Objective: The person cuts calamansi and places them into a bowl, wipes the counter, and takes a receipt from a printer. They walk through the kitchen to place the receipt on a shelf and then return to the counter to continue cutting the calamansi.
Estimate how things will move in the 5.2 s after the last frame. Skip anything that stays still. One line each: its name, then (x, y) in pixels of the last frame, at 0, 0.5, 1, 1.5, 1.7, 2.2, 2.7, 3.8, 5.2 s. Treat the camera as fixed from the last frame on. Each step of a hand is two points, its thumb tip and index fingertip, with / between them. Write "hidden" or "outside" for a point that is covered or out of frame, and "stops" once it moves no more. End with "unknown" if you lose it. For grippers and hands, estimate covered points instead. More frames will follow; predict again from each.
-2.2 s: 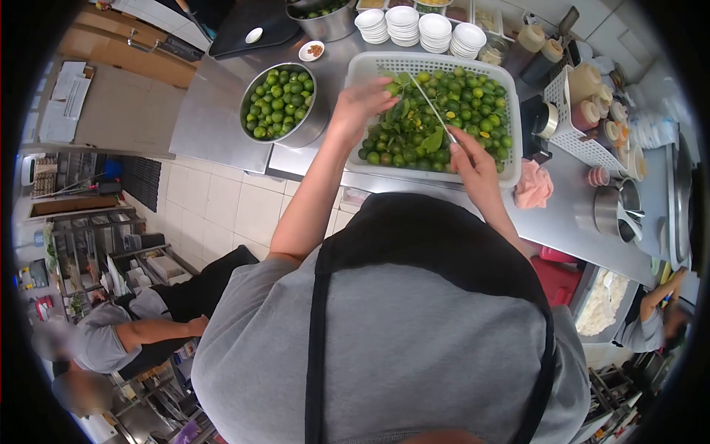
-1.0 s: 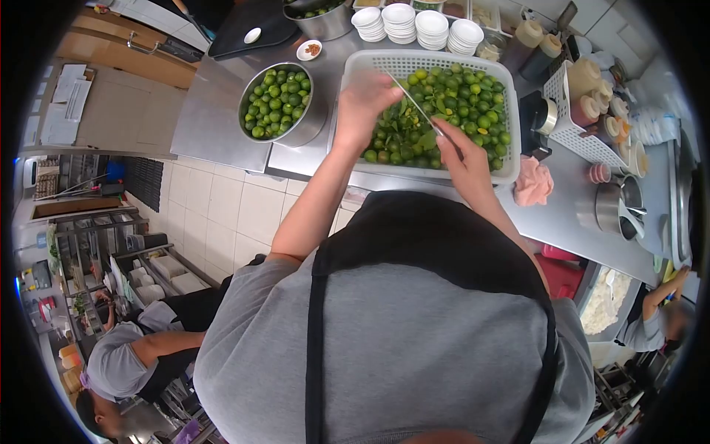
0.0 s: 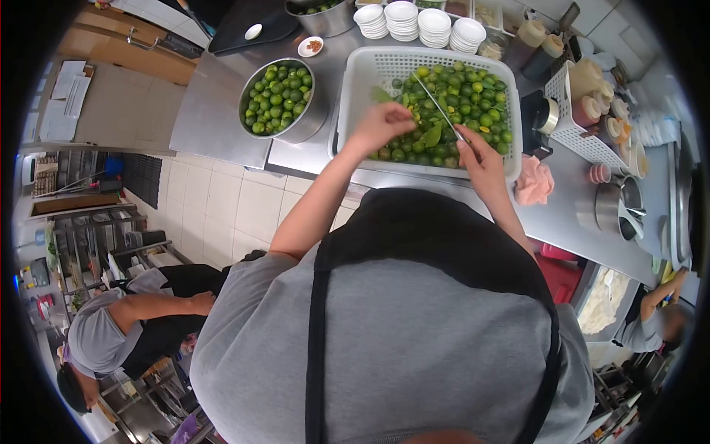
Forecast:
steel knife: (447, 119) (427, 120) (424, 119) (427, 117) (431, 120) (437, 121) (437, 116) (422, 119) (442, 119)
green calamansi: hidden (395, 87) (389, 78) (394, 85) (294, 68) hidden hidden hidden hidden
left hand: (410, 131)/(408, 125) (391, 86)/(392, 76) (389, 83)/(384, 72) (387, 82)/(385, 73) (301, 66)/(290, 61) (368, 132)/(372, 126) (373, 80)/(379, 67) (382, 77)/(381, 69) (393, 141)/(393, 132)
right hand: (460, 141)/(457, 125) (445, 144)/(441, 127) (444, 146)/(440, 130) (440, 133)/(436, 118) (448, 143)/(444, 128) (451, 142)/(448, 126) (449, 140)/(446, 123) (440, 142)/(437, 126) (455, 139)/(453, 123)

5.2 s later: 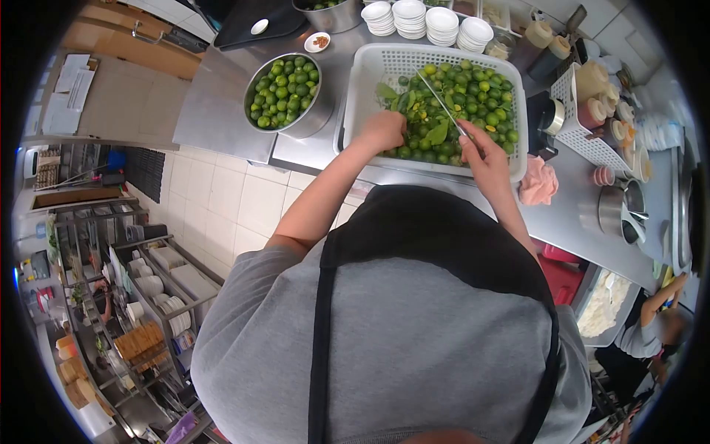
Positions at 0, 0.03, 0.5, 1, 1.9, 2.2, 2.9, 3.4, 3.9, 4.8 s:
steel knife: (449, 117) (449, 115) (443, 115) (439, 116) (432, 117) (437, 116) (442, 118) (442, 111) (454, 117) (440, 118)
green calamansi: hidden hidden (395, 90) (397, 82) (402, 83) (417, 97) (410, 82) (422, 94) hidden hidden
left hand: (399, 138)/(399, 129) (398, 138)/(398, 128) (390, 90)/(396, 77) (390, 81)/(394, 68) (394, 82)/(396, 73) (418, 99)/(416, 89) (413, 89)/(406, 74) (420, 97)/(415, 85) (363, 111)/(363, 102) (387, 81)/(392, 70)

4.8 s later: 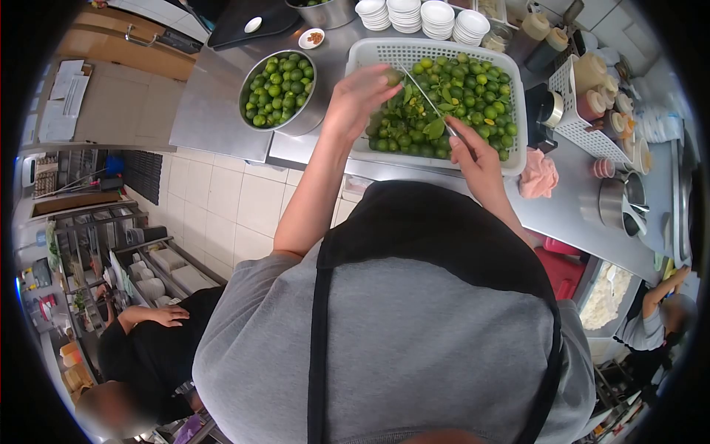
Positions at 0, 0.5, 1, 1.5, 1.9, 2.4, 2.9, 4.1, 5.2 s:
steel knife: (437, 112) (443, 113) (437, 113) (432, 104) (431, 114) (452, 110) (439, 113) (435, 105) (410, 137)
green calamansi: (393, 78) (392, 76) (395, 74) (415, 87) (321, 61) hidden hidden hidden hidden
green calamansi: hidden hidden hidden hidden hidden hidden (392, 81) (415, 83) hidden
left hand: (382, 76)/(388, 64) (380, 72)/(387, 60) (388, 73)/(390, 62) (415, 91)/(408, 79) (318, 63)/(315, 56) (405, 139)/(405, 127) (386, 81)/(387, 67) (413, 86)/(413, 79) (240, 114)/(236, 113)
right hand: (452, 137)/(448, 118) (456, 136)/(452, 116) (454, 138)/(449, 117) (447, 126)/(443, 109) (447, 134)/(443, 117) (464, 131)/(462, 114) (455, 137)/(452, 118) (450, 125)/(447, 109) (334, 49)/(338, 52)

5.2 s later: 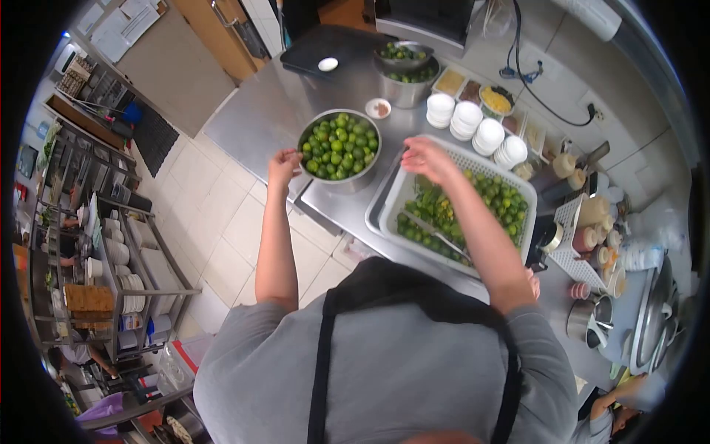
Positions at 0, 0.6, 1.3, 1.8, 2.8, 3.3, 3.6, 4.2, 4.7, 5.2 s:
steel pot full of calamansi: (339, 150) (335, 159) (289, 328) (294, 407) (262, 430) (246, 427) (246, 427) (246, 427) hidden hidden
left hand: (299, 151)/(294, 147) (300, 168)/(299, 163) (293, 351)/(287, 341) (310, 420)/(306, 420) (271, 432)/(273, 434) (260, 407)/(262, 405) (333, 378)/(334, 374) (344, 366)/(343, 363) (416, 345)/(418, 338) (485, 325)/(513, 314)
right hand: (408, 139)/(407, 140) (371, 143)/(373, 139) (285, 288)/(281, 283) (270, 383)/(267, 380) (355, 325)/(359, 321) (370, 340)/(374, 335) (404, 335)/(408, 332) (463, 347)/(464, 347) (490, 378)/(488, 381) (484, 364)/(488, 363)

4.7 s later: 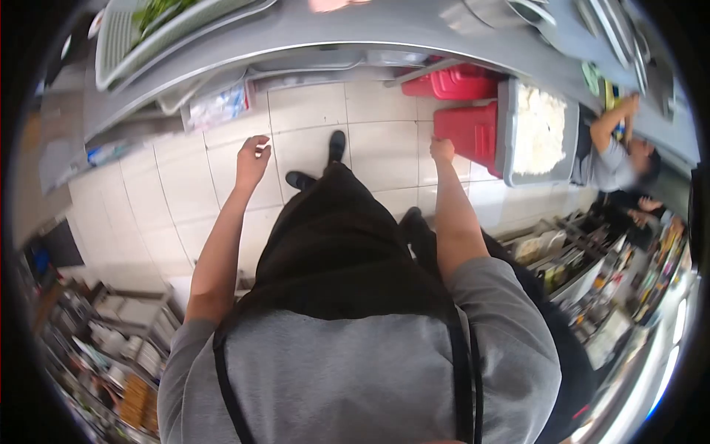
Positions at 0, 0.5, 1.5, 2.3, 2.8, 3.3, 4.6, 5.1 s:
steel knife: hidden hidden (154, 28) (154, 28) (154, 28) (154, 28) outside outside
empty steel pot: hidden hidden hidden hidden (302, 86) (297, 140) (57, 104) (54, 105)
left hand: (269, 145)/(267, 137) (313, 49)/(336, 7) (301, 50)/(324, 7) (301, 48)/(323, 5) (300, 49)/(323, 5) (252, 124)/(225, 107) unknown
right hand: (431, 131)/(432, 137) (410, 119)/(417, 117) (336, 24)/(336, 14) (335, 23)/(332, 15) (334, 101)/(327, 99) (327, 143)/(318, 133) outside outside

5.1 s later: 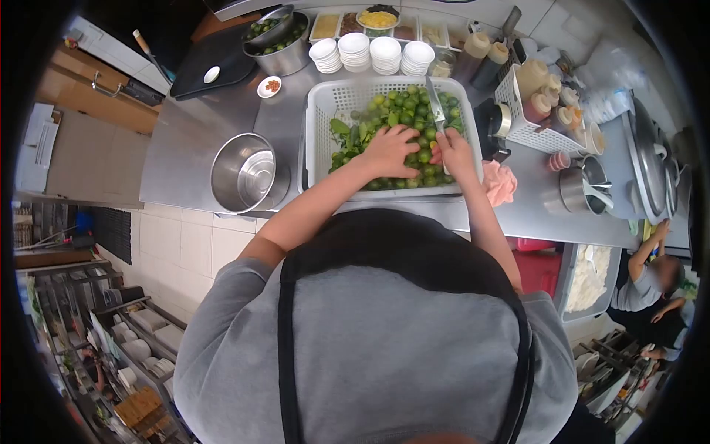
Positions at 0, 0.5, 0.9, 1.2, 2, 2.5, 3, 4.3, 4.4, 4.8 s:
steel knife: (439, 122) (436, 122) (442, 132) (442, 126) (378, 138) (387, 129) (376, 141) (392, 137) (389, 137) (398, 138)
green calamansi: hidden hidden hidden hidden (353, 107) (375, 136) (352, 116) (265, 159) stops
left hand: (412, 170)/(416, 147) (350, 154)/(353, 135) (352, 118)/(349, 112) (352, 113)/(352, 103) (346, 106)/(348, 98) (370, 139)/(368, 124) (351, 118)/(347, 108) (287, 124)/(285, 119) (322, 123)/(323, 116) (341, 125)/(341, 109)
right hand: (438, 130)/(438, 136) (438, 131)/(428, 131) (443, 134)/(434, 136) (441, 134)/(433, 136) (398, 160)/(395, 147) (397, 146)/(396, 136) (391, 158)/(391, 146) (406, 152)/(407, 145) (404, 152)/(405, 145) (413, 156)/(412, 146)

